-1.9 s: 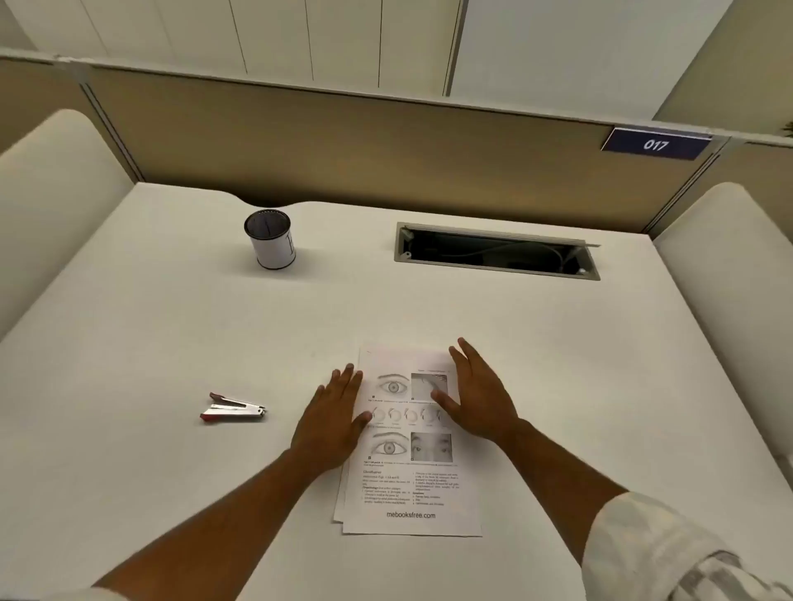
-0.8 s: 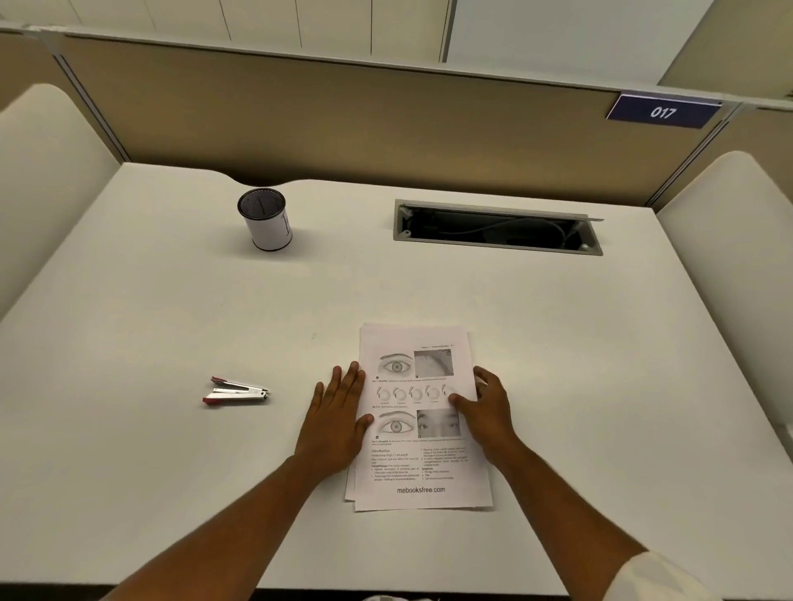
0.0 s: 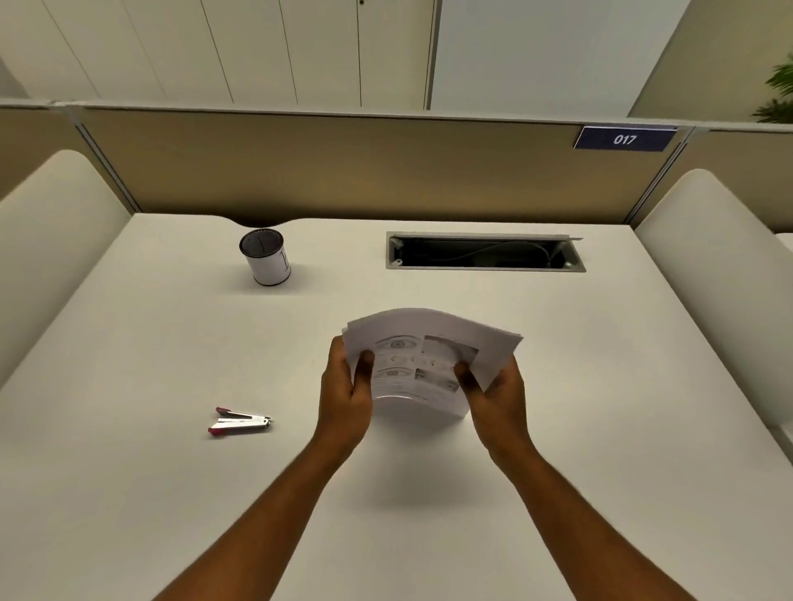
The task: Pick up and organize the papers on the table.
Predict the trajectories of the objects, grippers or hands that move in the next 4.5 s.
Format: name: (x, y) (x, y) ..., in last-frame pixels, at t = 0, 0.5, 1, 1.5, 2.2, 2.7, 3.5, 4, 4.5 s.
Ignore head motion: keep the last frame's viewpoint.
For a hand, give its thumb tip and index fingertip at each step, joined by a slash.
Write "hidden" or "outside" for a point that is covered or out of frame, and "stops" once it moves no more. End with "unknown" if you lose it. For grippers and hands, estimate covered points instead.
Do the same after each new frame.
stack of printed papers: (423, 368) (419, 363) (414, 352) (415, 365) (422, 418) (392, 385) (428, 433) (412, 482) (395, 502)
left hand: (368, 349)/(368, 328) (360, 363)/(367, 350) (353, 353)/(362, 339) (361, 346)/(365, 345) (406, 364)/(406, 337) (379, 316)/(356, 286) (339, 356)/(342, 363) (348, 414)/(337, 429) (329, 437)/(318, 445)
right hand: (457, 363)/(476, 338) (455, 369)/(461, 349) (453, 359)/(460, 345) (459, 358)/(463, 346) (389, 341)/(400, 323) (422, 345)/(411, 344) (457, 376)/(465, 370) (432, 421)/(436, 406) (299, 409)/(301, 400)

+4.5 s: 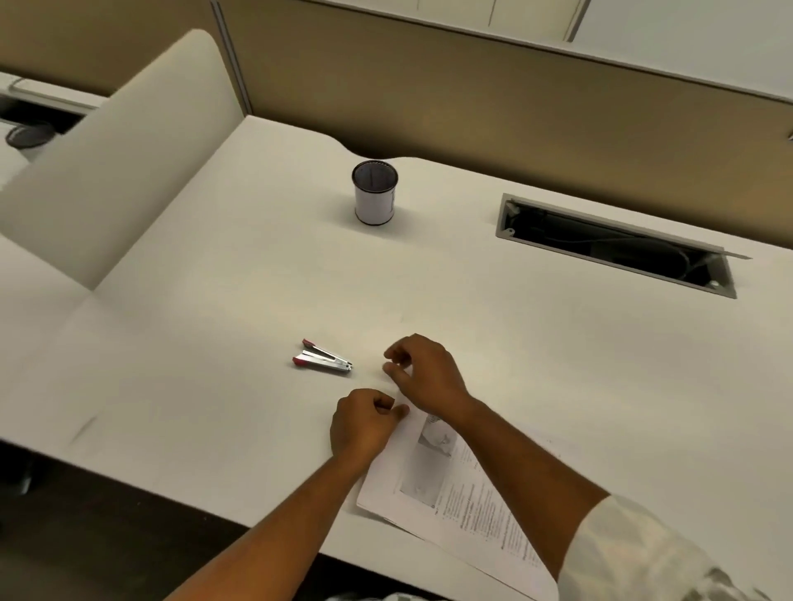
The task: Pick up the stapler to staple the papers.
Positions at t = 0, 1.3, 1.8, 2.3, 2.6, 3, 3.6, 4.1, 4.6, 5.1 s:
stack of printed papers: (465, 489) (482, 494) (500, 494) (498, 493) (497, 494) (502, 495) (502, 497) (505, 498) (506, 495) (507, 492)
small metal stapler with red tips: (322, 359) (485, 418) (495, 418) (483, 407) stops
left hand: (408, 402)/(393, 405) (426, 402)/(424, 398) (455, 393)/(457, 385) (446, 388)/(454, 383) (454, 381)/(452, 384) (452, 390)/(455, 388) stops
right hand: (386, 366)/(388, 357) (484, 381)/(476, 384) (494, 414)/(485, 416) (476, 408)/(468, 391) stops

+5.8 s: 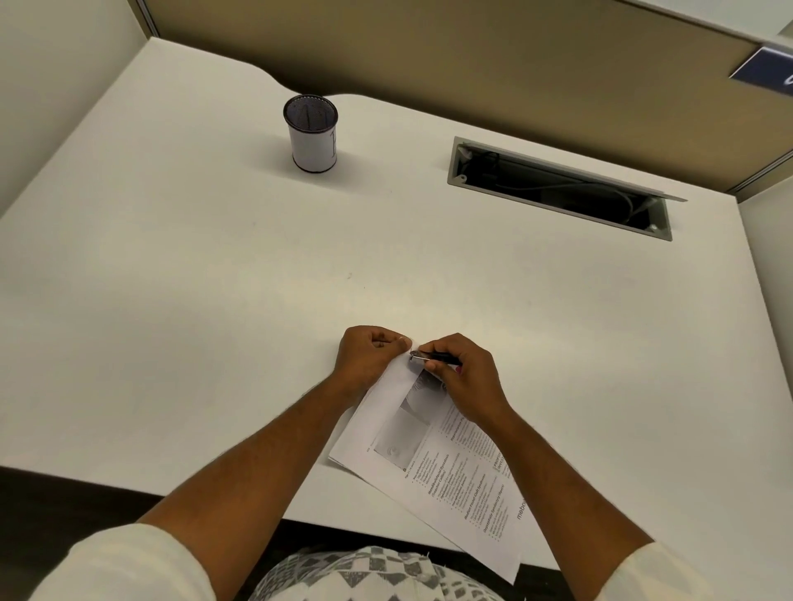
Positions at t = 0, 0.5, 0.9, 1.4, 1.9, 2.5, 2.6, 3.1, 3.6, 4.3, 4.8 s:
right hand: (427, 360)/(424, 350) (430, 366)/(422, 359) (440, 357)/(436, 345) (433, 359)/(430, 349) (430, 354)/(424, 349) (437, 340)/(429, 339) (436, 346)/(430, 343) (432, 354)/(426, 349) (430, 357)/(426, 350) (429, 352)/(423, 349) (433, 351)/(429, 348)

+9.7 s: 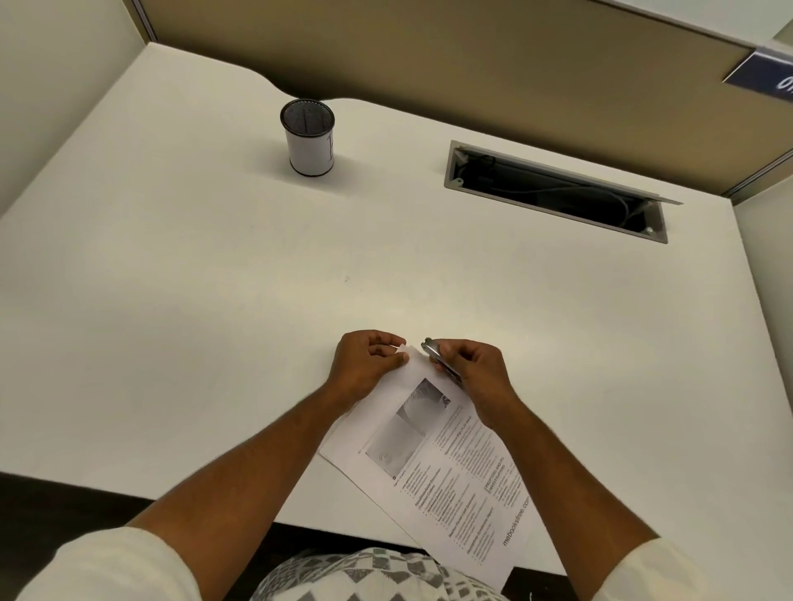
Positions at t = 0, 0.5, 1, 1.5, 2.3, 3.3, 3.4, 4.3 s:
stack of printed papers: (437, 466) (437, 464) (437, 464) (436, 466) (436, 465) (443, 457) (441, 457) (519, 304)
small metal stapler with red tips: (440, 358) (433, 367) (432, 367) (432, 366) (439, 359) (460, 362) (463, 361) (549, 314)
left hand: (406, 361)/(401, 347) (406, 357)/(402, 345) (409, 359)/(404, 345) (407, 361)/(405, 344) (407, 364)/(403, 345) (415, 362)/(408, 348) (414, 359)/(409, 350) (448, 265)/(451, 243)
right hand: (435, 346)/(431, 346) (430, 365)/(425, 360) (420, 364)/(425, 354) (423, 365)/(422, 354) (430, 358)/(425, 352) (442, 380)/(462, 386) (444, 380)/(466, 386) (556, 285)/(552, 291)

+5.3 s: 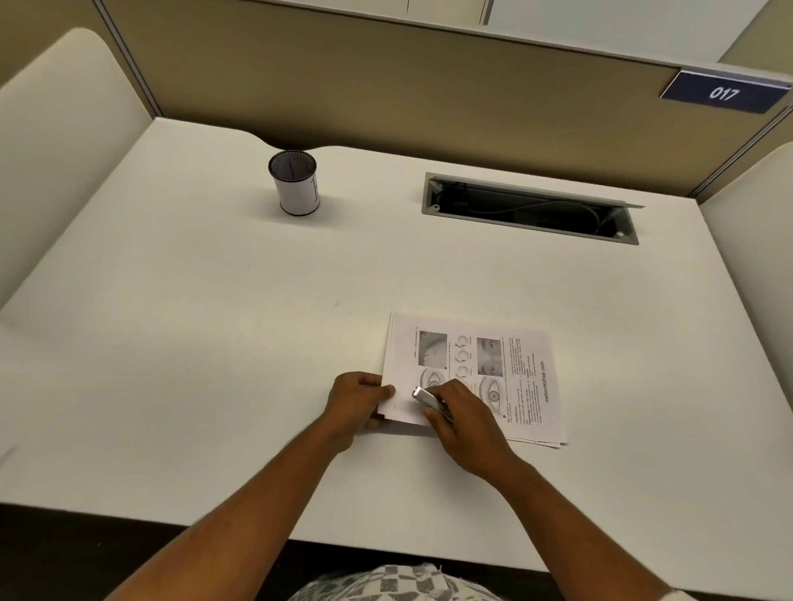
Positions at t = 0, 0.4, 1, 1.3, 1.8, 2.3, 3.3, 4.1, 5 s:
stack of printed papers: (471, 378) (473, 378) (486, 387) (487, 389) (488, 390) (492, 393) (496, 402) (501, 404) (500, 408)
small metal stapler with red tips: (431, 401) (425, 410) (431, 410) (429, 410) (431, 410) (425, 406) (429, 403) hidden (438, 384)
left hand: (394, 392)/(387, 390) (396, 418)/(391, 410) (399, 397)/(396, 396) (401, 402)/(396, 399) (405, 401)/(400, 398) (407, 400)/(404, 398) (410, 396)/(403, 390) (409, 404)/(402, 389) (405, 398)/(404, 387)
right hand: (426, 408)/(424, 397) (421, 417)/(414, 405) (423, 416)/(421, 405) (422, 418)/(419, 404) (423, 414)/(422, 403) (424, 410)/(414, 396) (417, 398)/(414, 399) (420, 389)/(419, 390) (424, 380)/(423, 383)

